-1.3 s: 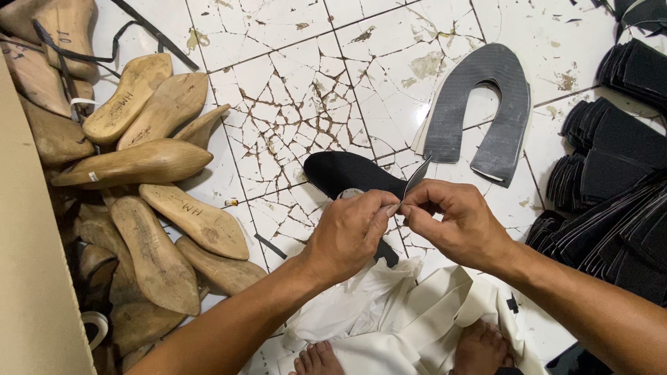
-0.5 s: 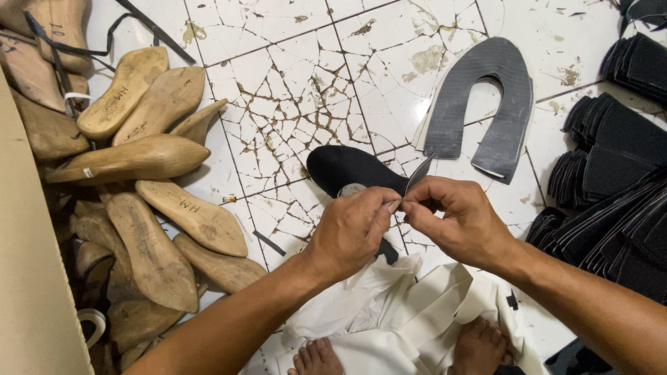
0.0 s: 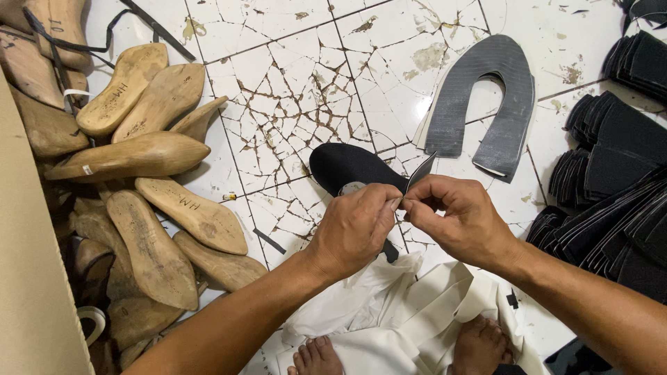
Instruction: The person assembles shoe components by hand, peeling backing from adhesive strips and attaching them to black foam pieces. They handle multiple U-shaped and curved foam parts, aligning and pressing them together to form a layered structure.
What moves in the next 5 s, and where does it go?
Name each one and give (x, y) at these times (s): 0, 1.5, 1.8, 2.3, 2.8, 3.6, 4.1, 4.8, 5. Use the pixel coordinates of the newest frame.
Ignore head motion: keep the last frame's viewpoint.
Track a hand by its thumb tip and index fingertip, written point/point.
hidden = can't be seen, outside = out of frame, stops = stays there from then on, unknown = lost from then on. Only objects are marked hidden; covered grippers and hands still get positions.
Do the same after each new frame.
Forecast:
black U-shaped foam shoe piece: (364, 170) (379, 169) (380, 170) (380, 170) (378, 171) (377, 172) stops

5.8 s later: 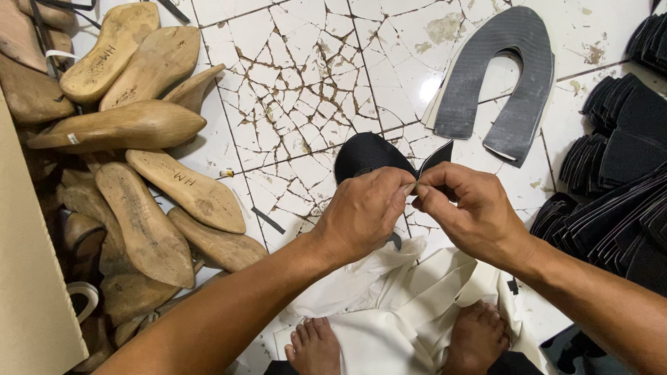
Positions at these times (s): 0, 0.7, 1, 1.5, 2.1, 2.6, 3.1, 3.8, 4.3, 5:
left hand: (407, 189)/(405, 180) (409, 192)/(409, 180) (407, 181)/(407, 178) (414, 184)/(407, 179) (412, 186)/(411, 180) (410, 188)/(409, 176) (410, 186)/(406, 176) (413, 174)/(408, 169) (417, 182)/(407, 175) (412, 180)/(411, 179)
right hand: (421, 192)/(417, 192) (427, 194)/(424, 195) (422, 188)/(417, 186) (425, 189)/(424, 187) (430, 190)/(423, 191) (427, 189)/(419, 189) (426, 189)/(422, 187) (432, 182)/(437, 159) (429, 180)/(438, 167) (434, 178)/(440, 164)

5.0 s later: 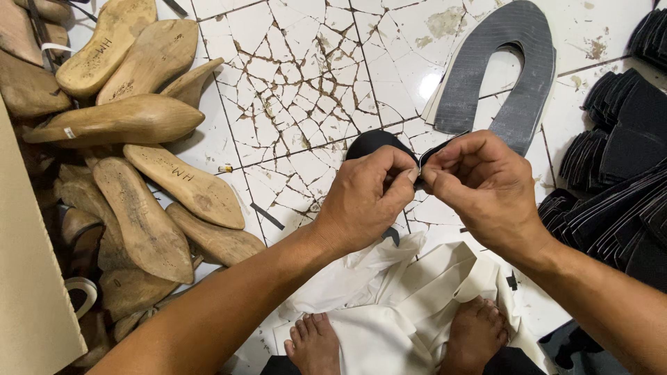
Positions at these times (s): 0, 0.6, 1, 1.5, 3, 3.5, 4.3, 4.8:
right hand: (434, 174)/(441, 160) (431, 175)/(433, 163) (433, 179)/(437, 165) (432, 177)/(436, 165) (436, 177)/(441, 164) (437, 176)/(441, 164) (438, 177)/(442, 164) (435, 182)/(436, 173)

